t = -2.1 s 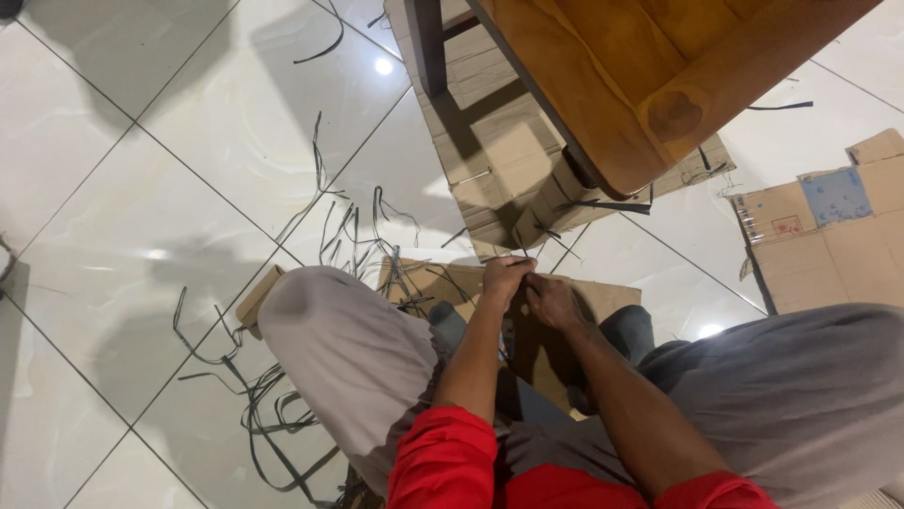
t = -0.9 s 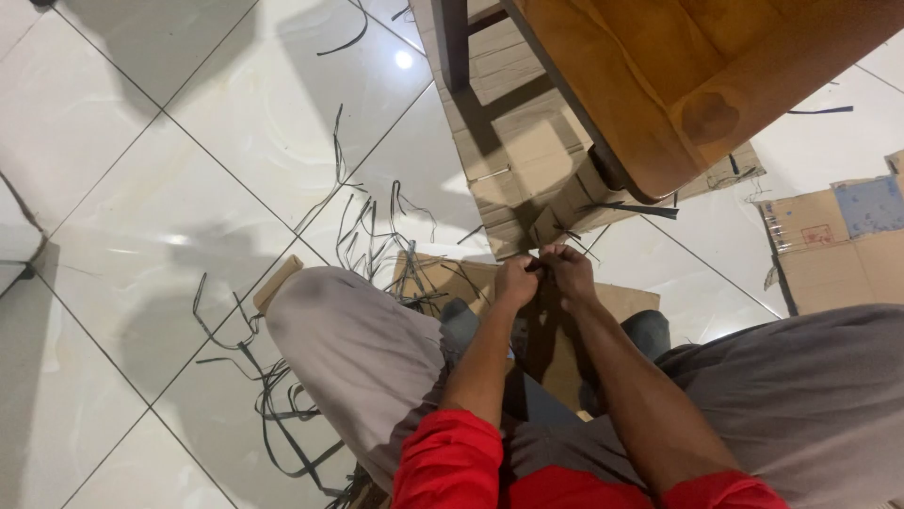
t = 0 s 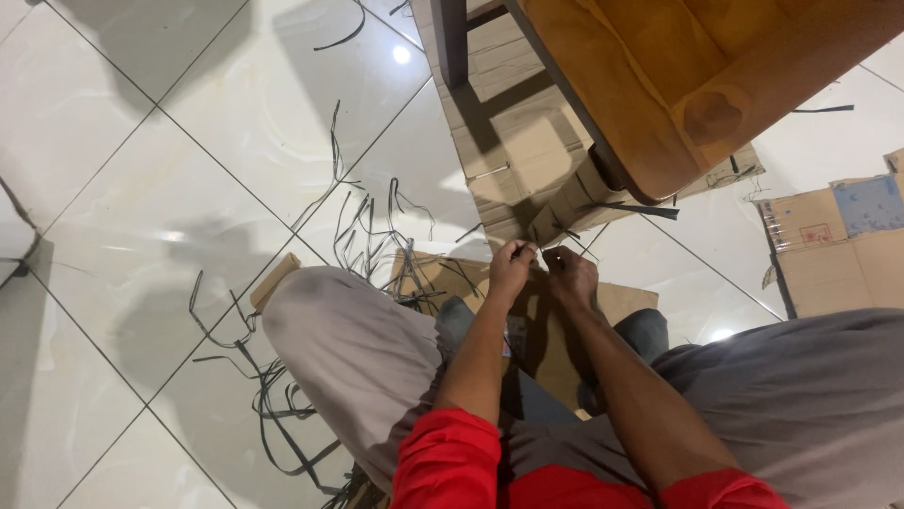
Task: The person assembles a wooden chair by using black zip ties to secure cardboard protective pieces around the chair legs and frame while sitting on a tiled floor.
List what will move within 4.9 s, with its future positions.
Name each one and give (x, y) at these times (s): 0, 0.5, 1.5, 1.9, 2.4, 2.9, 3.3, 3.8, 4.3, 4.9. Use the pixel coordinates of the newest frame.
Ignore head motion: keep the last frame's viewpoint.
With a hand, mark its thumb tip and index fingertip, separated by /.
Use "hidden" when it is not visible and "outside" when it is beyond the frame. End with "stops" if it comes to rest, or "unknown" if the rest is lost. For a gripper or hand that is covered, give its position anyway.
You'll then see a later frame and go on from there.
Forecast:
black tie strap: (540, 250) (544, 254) (543, 251) (548, 248) (551, 245) (557, 244) (556, 243) (556, 246) (543, 256) (543, 256)
left hand: (536, 250)/(536, 250) (530, 245)/(539, 248) (520, 244)/(527, 251) (514, 238)/(517, 238) (510, 231)/(510, 240) (509, 228)/(516, 232) (515, 236)/(520, 235) (512, 227)/(523, 223) (515, 239)/(519, 242) (524, 251)/(528, 256)
right hand: (550, 257)/(549, 254) (553, 255)/(553, 259) (551, 261)/(557, 255) (569, 256)/(570, 261) (599, 242)/(590, 252) (583, 248)/(585, 265) (585, 259)/(586, 262) (589, 237)/(584, 252) (557, 266)/(553, 261) (550, 264)/(548, 260)

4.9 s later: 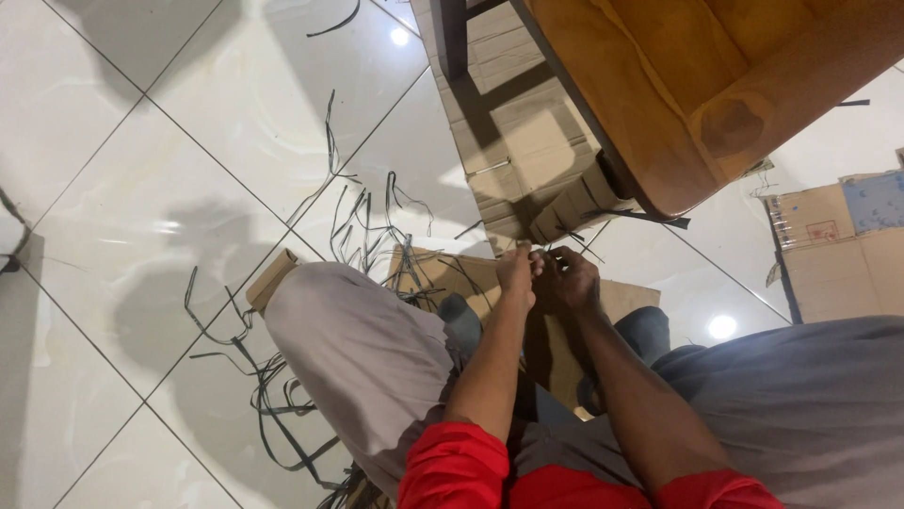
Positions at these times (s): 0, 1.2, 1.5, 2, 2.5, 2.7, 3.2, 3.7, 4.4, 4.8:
left hand: (525, 246)/(530, 251) (534, 260)/(534, 252) (538, 264)/(538, 253) (537, 265)/(541, 254) (535, 256)/(538, 252) (534, 254)/(539, 251) (525, 245)/(535, 242) (539, 244)/(528, 244) stops

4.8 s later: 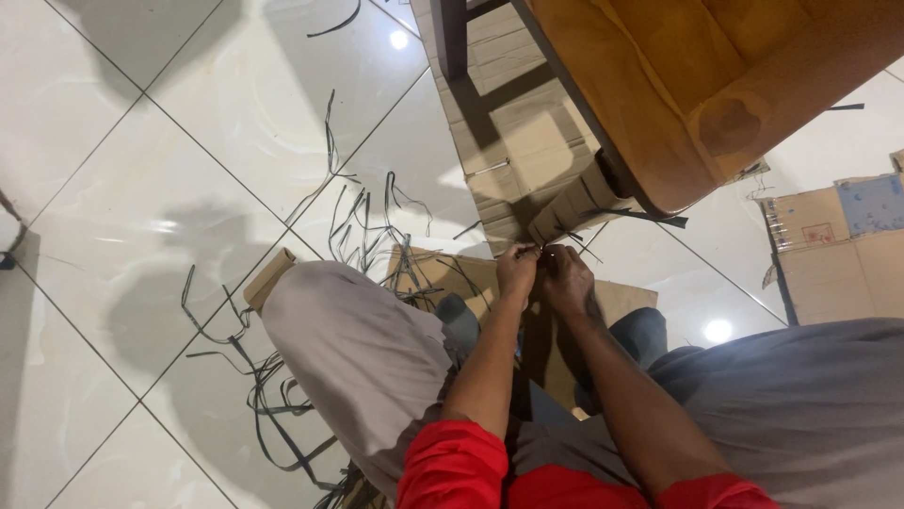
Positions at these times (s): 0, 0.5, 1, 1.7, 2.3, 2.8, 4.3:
wooden chair: (672, 78) (672, 78) (672, 78) (672, 78) (672, 78) (672, 78) outside
black tie strap: (542, 247) (544, 249) (548, 248) (548, 250) (543, 247) (553, 237) (785, 135)
left hand: (535, 249)/(532, 246) (539, 252)/(538, 246) (526, 244)/(526, 246) (528, 241)/(524, 239) (522, 230)/(526, 228) (526, 207)/(522, 208) outside
right hand: (545, 269)/(547, 254) (550, 264)/(547, 252) (565, 261)/(565, 252) (555, 275)/(550, 266) (554, 277)/(543, 273) (601, 238)/(602, 232) (708, 141)/(724, 103)

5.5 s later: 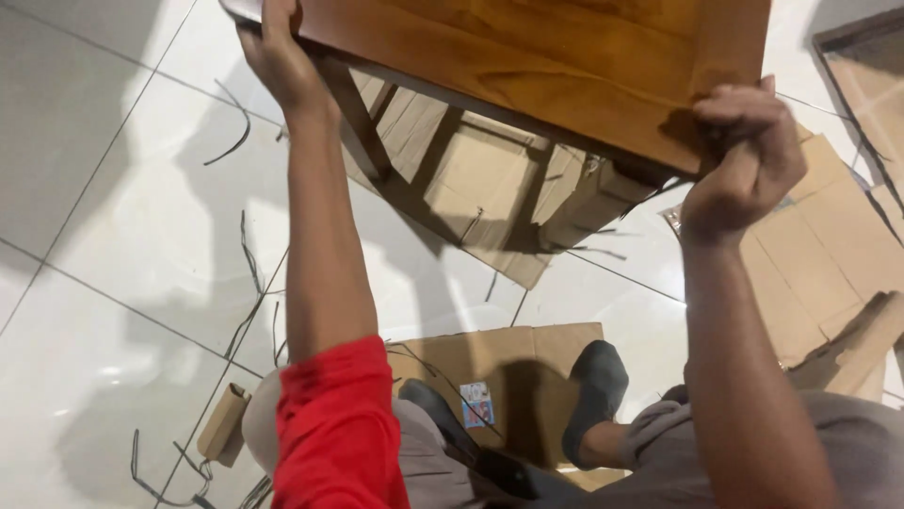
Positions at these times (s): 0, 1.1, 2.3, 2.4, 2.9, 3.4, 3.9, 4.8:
wooden chair: (523, 71) (549, 53) (567, 55) (566, 64) (560, 77) (561, 81) (577, 90) (517, 83)
left hand: (282, 1)/outside (329, 48)/(343, 46) (426, 128)/(403, 106) (439, 162)/(414, 140) (421, 214)/(441, 206) (401, 152)/(432, 143) (398, 164)/(429, 154) (460, 172)/(486, 163)
right hand: (728, 144)/(715, 116) (676, 114)/(743, 47) (757, 69)/outside (774, 76)/outside (801, 57)/outside (680, 112)/(777, 79) (736, 98)/(822, 61) (798, 24)/(791, 10)

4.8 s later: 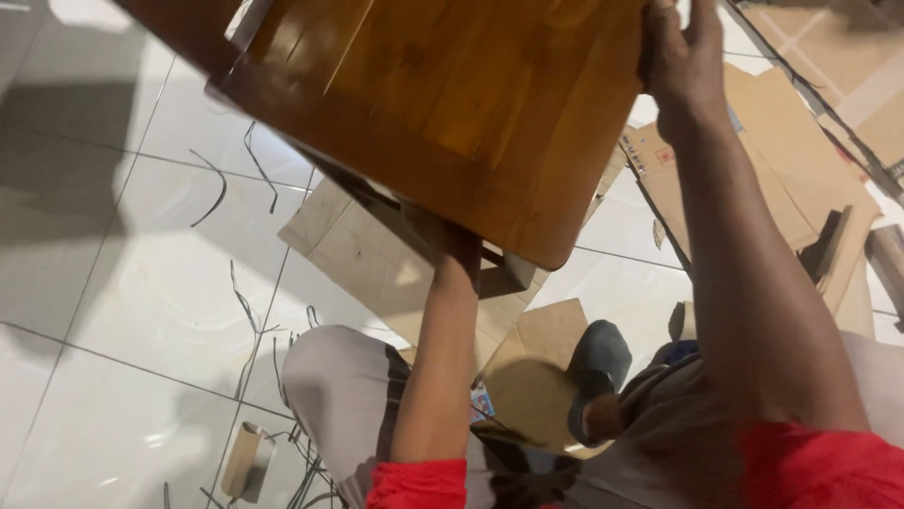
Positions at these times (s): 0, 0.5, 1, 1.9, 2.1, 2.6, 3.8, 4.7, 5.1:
wooden chair: (438, 99) (416, 97) (463, 76) stops
rolled cardboard sleeve: (684, 320) (684, 320) (684, 320) (684, 320) (684, 320) (684, 320) (805, 343) outside (884, 344)
left hand: (396, 196)/(422, 182) (446, 239)/(462, 238) (526, 288)/(528, 291) (605, 346)/(607, 352) (599, 344)/(600, 349) (585, 352)/(586, 354) (585, 313)/(585, 320) (635, 283)/(626, 278) (668, 275)/(660, 277)
right hand: outside (641, 26)/(624, 32) (588, 215)/(583, 220) (702, 330)/(706, 334) (705, 318)/(724, 326) (722, 331)/(733, 337) (618, 333)/(602, 325) (647, 339)/(618, 331) (660, 314)/(664, 312)

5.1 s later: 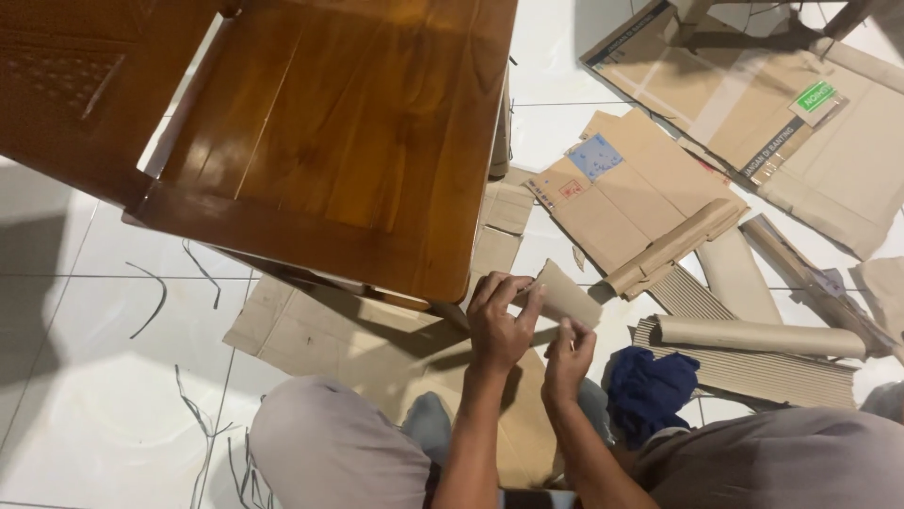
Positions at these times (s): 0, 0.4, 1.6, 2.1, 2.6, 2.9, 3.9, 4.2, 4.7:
rolled cardboard sleeve: (565, 298) (523, 301) (464, 303) (459, 297) (463, 298) (467, 299) (465, 295) (461, 295) (458, 299)
left hand: (540, 284)/(534, 287) (537, 304)/(525, 304) (503, 295)/(442, 276) (496, 294)/(472, 277) (494, 294)/(476, 283) (498, 292)/(476, 277) (481, 305)/(436, 283) (479, 308)/(432, 290) (472, 312)/(425, 296)
right hand: (566, 322)/(571, 319) (511, 321)/(545, 280) (468, 312)/(483, 280) (474, 297)/(491, 268) (481, 294)/(500, 266) (484, 291)/(503, 263) (470, 305)/(479, 276) (465, 312)/(474, 283) (460, 310)/(474, 277)

